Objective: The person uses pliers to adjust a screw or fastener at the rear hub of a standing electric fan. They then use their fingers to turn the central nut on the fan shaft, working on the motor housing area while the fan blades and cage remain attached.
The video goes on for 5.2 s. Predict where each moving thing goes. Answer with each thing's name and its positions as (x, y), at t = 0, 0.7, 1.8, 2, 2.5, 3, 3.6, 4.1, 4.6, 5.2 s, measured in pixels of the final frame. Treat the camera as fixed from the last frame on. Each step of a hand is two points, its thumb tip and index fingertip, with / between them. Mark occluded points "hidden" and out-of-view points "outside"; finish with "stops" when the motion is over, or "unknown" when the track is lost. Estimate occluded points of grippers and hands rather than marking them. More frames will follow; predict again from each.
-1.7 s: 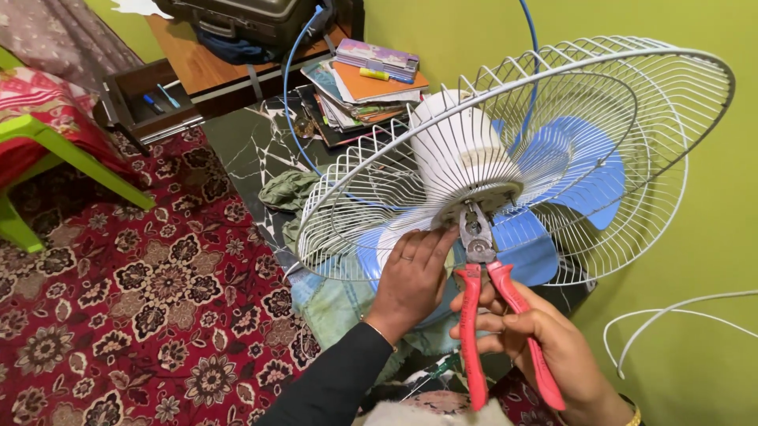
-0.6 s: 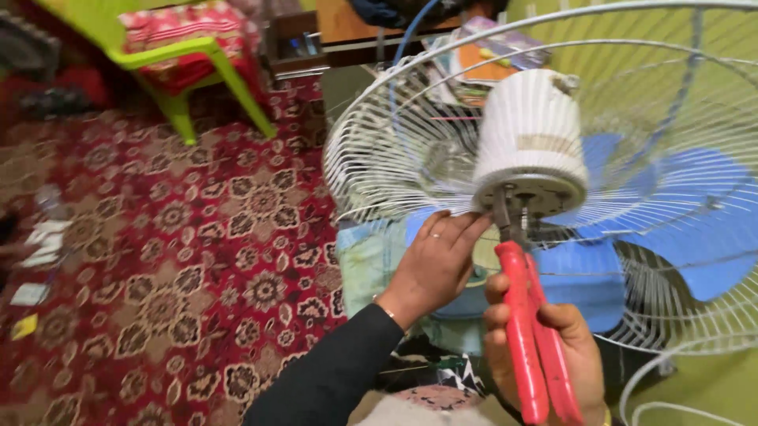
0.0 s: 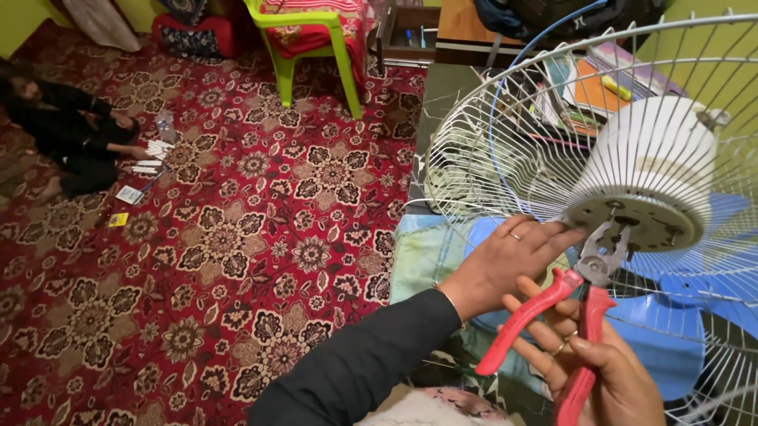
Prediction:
red-handled pliers: (578, 296) (591, 317) (600, 309) (603, 312) (594, 302) (594, 301) (599, 304) (581, 301) (582, 303) (588, 308)
left hand: (551, 270)/(579, 229) (544, 265)/(586, 235) (552, 273)/(591, 239) (552, 273)/(592, 239) (551, 270)/(588, 239) stops
right hand: (577, 345)/(551, 296) (564, 391)/(543, 325) (596, 374)/(575, 297) (605, 378)/(605, 350) (590, 364)/(569, 291) (590, 364)/(570, 292) (599, 369)/(575, 295) (562, 369)/(544, 314) (570, 358)/(552, 314) (588, 368)/(564, 308)

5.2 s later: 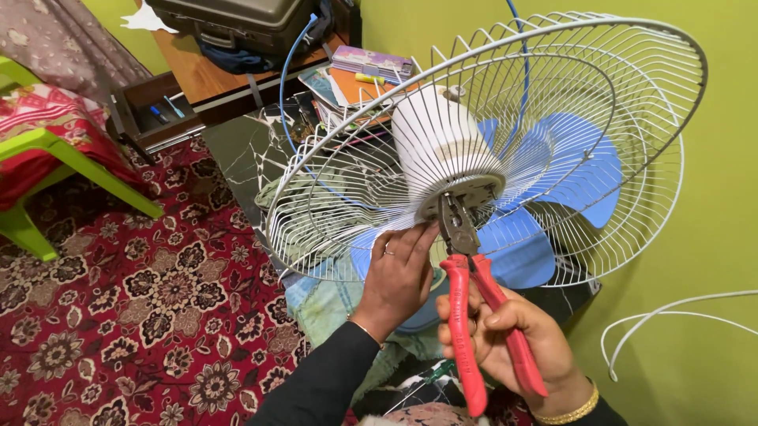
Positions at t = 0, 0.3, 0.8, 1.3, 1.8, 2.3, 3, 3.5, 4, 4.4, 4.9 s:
red-handled pliers: (469, 275) (469, 275) (460, 278) (462, 275) (463, 273) (474, 270) (469, 276) (459, 275) (479, 275) (450, 284) (461, 274)
right hand: (498, 321)/(455, 286) (497, 326)/(445, 275) (481, 336)/(444, 300) (484, 327)/(450, 299) (485, 328)/(448, 297) (506, 317)/(478, 300) (500, 332)/(447, 270) (483, 327)/(441, 282) (519, 313)/(457, 270) (480, 338)/(437, 287) (485, 322)/(443, 278)

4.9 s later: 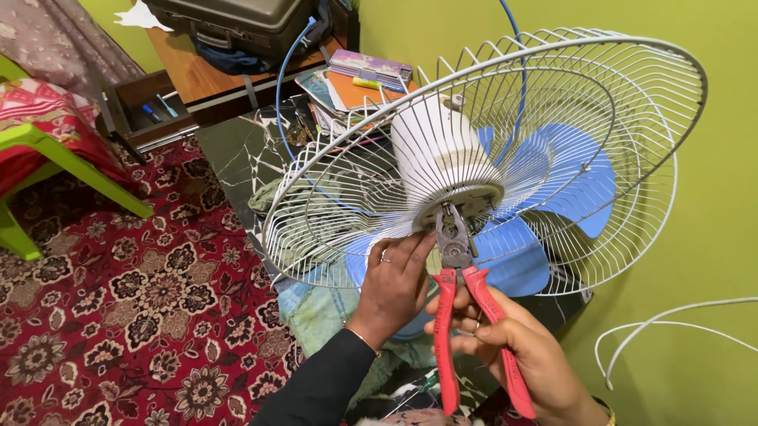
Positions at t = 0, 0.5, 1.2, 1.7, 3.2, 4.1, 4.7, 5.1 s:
red-handled pliers: (461, 284) (479, 285) (462, 286) (469, 285) (468, 285) (459, 288) (466, 284) (470, 285)
right hand: (485, 333)/(443, 288) (519, 316)/(485, 296) (482, 327)/(444, 285) (494, 323)/(457, 288) (491, 320)/(451, 284) (484, 326)/(442, 285) (490, 313)/(451, 286) (495, 314)/(455, 288)

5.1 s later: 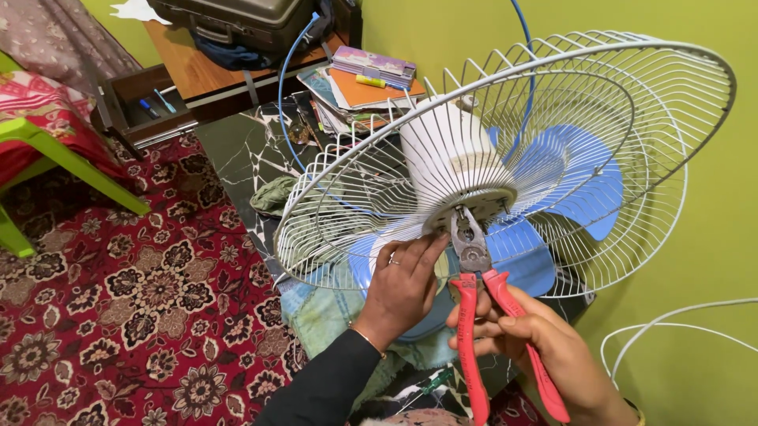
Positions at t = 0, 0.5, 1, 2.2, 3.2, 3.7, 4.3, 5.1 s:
right hand: (506, 318)/(464, 291) (514, 312)/(463, 281) (488, 321)/(450, 284) (486, 325)/(449, 284) (518, 306)/(471, 287) (496, 314)/(454, 285) (503, 310)/(464, 294) (522, 300)/(474, 277)

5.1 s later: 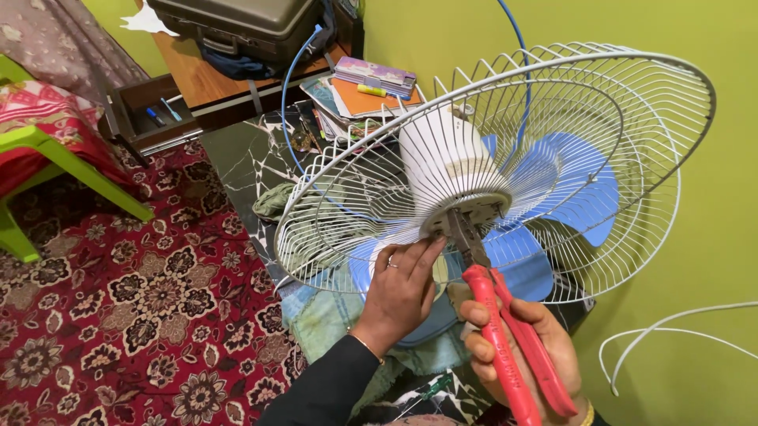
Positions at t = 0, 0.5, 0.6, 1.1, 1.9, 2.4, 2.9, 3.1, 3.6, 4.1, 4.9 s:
red-handled pliers: (488, 291) (478, 290) (478, 290) (479, 290) (487, 291) (473, 292) (477, 289) (481, 291) (486, 291) (471, 292) (487, 293)
right hand: (519, 302)/(472, 280) (499, 310)/(459, 280) (498, 310)/(460, 283) (501, 312)/(464, 290) (513, 303)/(487, 299) (494, 315)/(453, 281) (502, 312)/(462, 291) (504, 309)/(469, 302) (513, 302)/(460, 284) (491, 312)/(453, 283) (513, 303)/(465, 293)

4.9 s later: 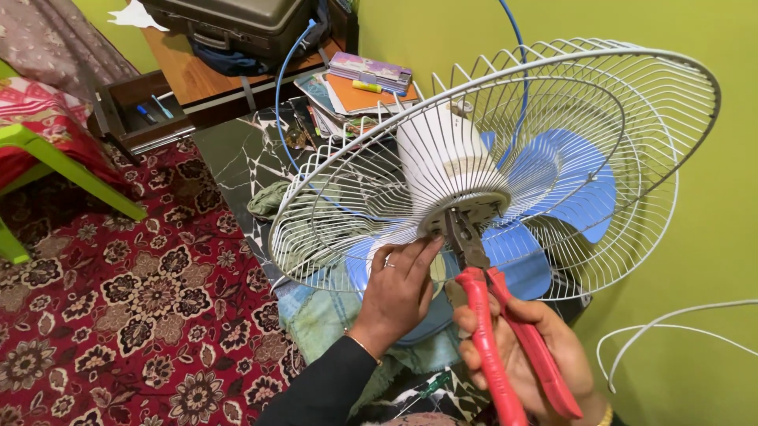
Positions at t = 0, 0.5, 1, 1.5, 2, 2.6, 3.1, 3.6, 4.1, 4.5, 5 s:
red-handled pliers: (486, 291) (469, 292) (476, 288) (485, 290) (469, 286) (478, 286) (484, 287) (469, 289) (472, 289) (471, 290) (464, 293)
right hand: (512, 301)/(463, 292) (490, 317)/(453, 289) (501, 310)/(459, 289) (517, 307)/(467, 296) (494, 309)/(453, 291) (501, 303)/(463, 289) (518, 303)/(466, 291) (495, 310)/(455, 290) (490, 309)/(453, 288) (505, 306)/(480, 313) (484, 313)/(442, 281)

